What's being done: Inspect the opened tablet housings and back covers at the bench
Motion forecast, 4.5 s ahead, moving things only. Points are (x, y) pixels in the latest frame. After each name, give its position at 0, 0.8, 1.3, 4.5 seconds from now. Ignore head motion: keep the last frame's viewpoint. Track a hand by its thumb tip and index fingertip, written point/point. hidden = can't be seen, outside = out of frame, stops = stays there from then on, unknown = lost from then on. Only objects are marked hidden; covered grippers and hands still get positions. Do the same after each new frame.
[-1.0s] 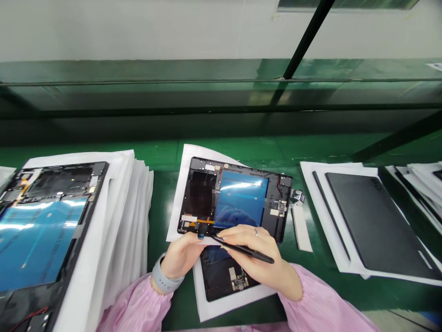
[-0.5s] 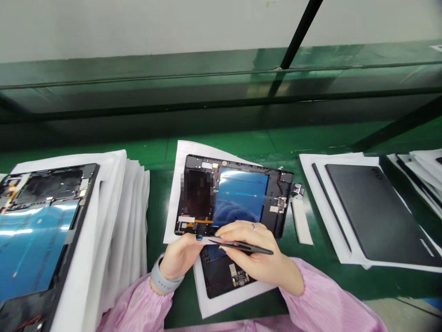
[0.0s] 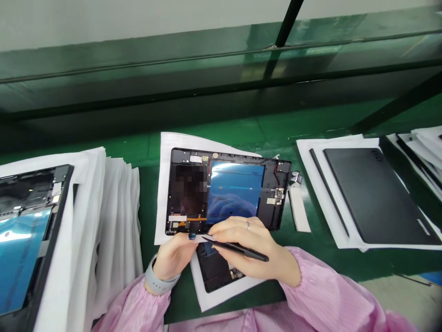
black tweezers: (238, 249) (239, 254) (238, 260) (226, 255)
left hand: (196, 234)/(193, 230) (195, 232)/(196, 224) (186, 218)/(195, 211) unknown
right hand: (217, 246)/(211, 247) (220, 245)/(212, 252) (217, 249)/(211, 252) (219, 241)/(218, 254)

